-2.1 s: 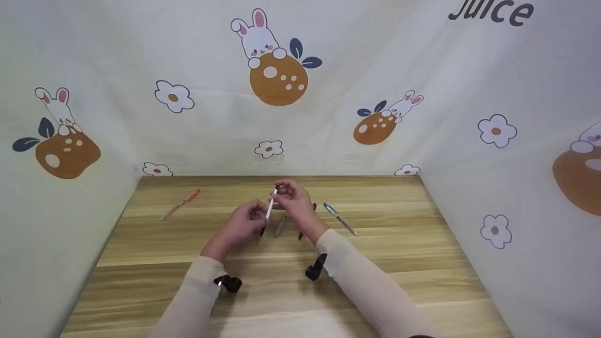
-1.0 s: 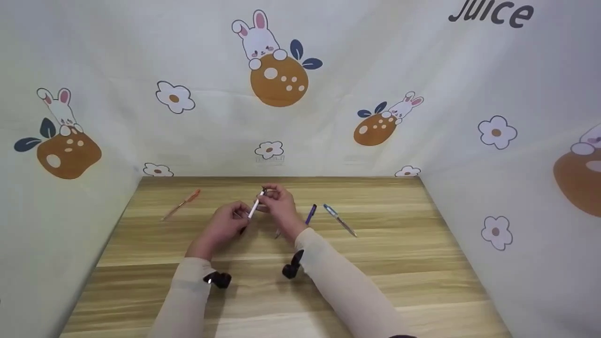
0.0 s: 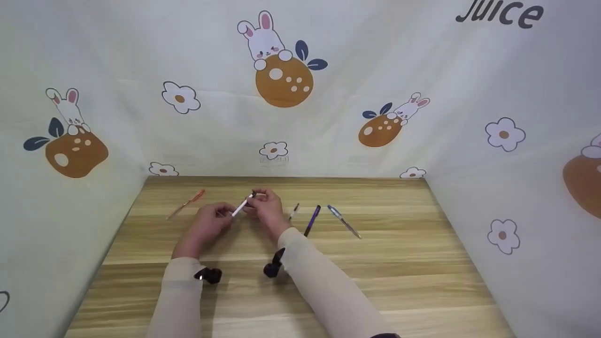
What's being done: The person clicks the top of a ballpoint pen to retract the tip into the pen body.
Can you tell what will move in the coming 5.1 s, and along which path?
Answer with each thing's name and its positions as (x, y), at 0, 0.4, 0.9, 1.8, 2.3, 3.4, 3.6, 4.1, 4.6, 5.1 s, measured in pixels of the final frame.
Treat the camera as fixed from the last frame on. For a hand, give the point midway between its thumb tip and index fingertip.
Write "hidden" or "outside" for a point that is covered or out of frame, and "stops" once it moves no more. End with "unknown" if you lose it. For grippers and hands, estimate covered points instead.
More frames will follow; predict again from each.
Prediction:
white pen with black grip: (237, 212) (236, 213) (227, 210) (209, 209) (200, 205) stops
left hand: (229, 218) (229, 219) (220, 217) (203, 216) (193, 212) (192, 212) (191, 212) (192, 213) (197, 208) (231, 212)
right hand: (245, 199) (245, 200) (243, 202) (243, 208) (240, 211) (242, 214) (242, 215) (245, 214) (254, 213) (276, 211)

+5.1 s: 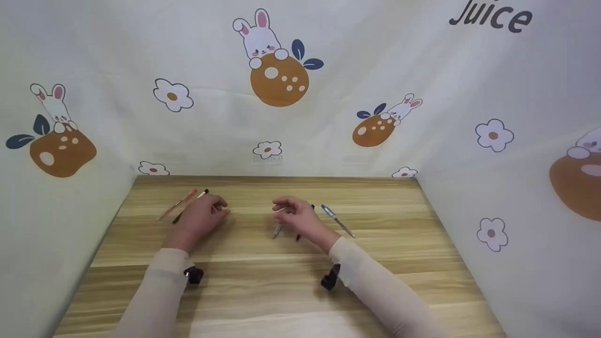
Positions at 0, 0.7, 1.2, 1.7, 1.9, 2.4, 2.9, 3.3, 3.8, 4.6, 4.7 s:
clear pen with grey grip: (280, 226) (280, 226) (280, 226) (280, 226) (280, 226) (280, 226) (286, 220) (288, 219) stops
left hand: (224, 212) (261, 226) (264, 227) (269, 226) (272, 226) (277, 226) (277, 227) (277, 227) (277, 225) (281, 220) (281, 220)
right hand: (270, 211) (293, 219) (296, 217) (295, 210) (295, 204) (295, 197) stops

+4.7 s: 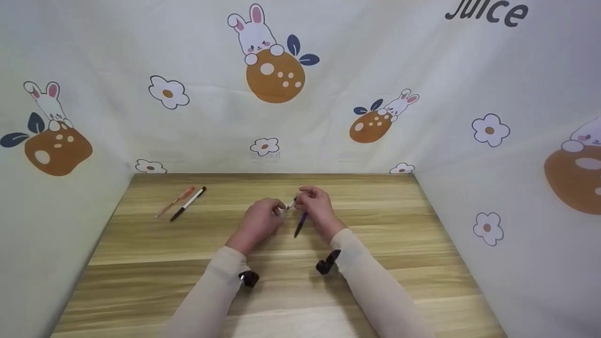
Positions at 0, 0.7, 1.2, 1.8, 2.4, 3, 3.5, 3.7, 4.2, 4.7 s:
clear pen with grey grip: (285, 211) (286, 211) (290, 212) (292, 214) stops
left hand: (279, 217) (282, 218) (285, 220) (286, 222) stops

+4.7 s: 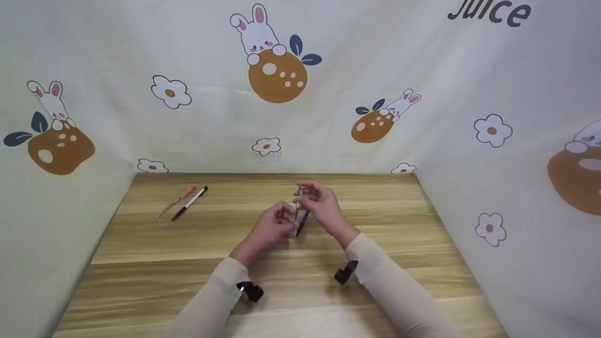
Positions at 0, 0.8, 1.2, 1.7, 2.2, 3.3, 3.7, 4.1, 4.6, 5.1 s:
clear pen with grey grip: (297, 212) (278, 210) (268, 210) (258, 210) (247, 211) (232, 208) (226, 207) (217, 206) (210, 205) (203, 203)
left hand: (292, 224) (272, 222) (263, 221) (253, 218) (243, 216) (228, 214) (221, 213) (211, 213) (204, 213) (196, 210)
right hand: (292, 194) (280, 194) (273, 195) (265, 195) (257, 195) (243, 194) (242, 196) (242, 199) (245, 206) (250, 212)

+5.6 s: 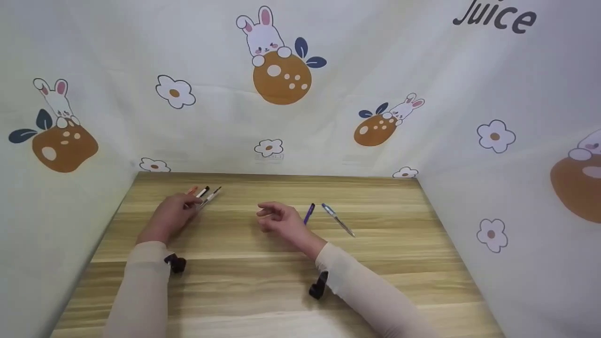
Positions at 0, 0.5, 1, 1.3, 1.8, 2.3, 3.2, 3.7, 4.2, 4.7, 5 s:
left hand: (196, 209) (196, 211) (196, 211) (194, 211) (211, 211) (250, 219) (282, 227) (288, 225) (294, 224) (302, 229) (301, 229)
right hand: (256, 216) (255, 219) (255, 221) (256, 220) (272, 220) (299, 217) (320, 220) (320, 213) (317, 202) stops

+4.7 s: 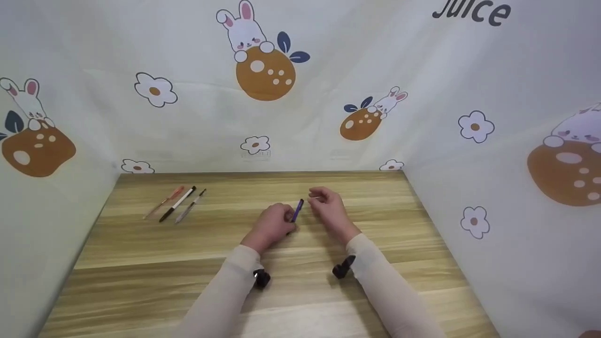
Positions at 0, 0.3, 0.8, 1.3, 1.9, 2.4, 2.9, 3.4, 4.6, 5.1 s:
left hand: (291, 225) (291, 225) (292, 224) (293, 217) (298, 216) (297, 215) (292, 217) (290, 218) stops
right hand: (305, 198) (306, 198) (307, 199) (312, 195) (309, 195) (306, 193) (297, 190) (289, 189) stops

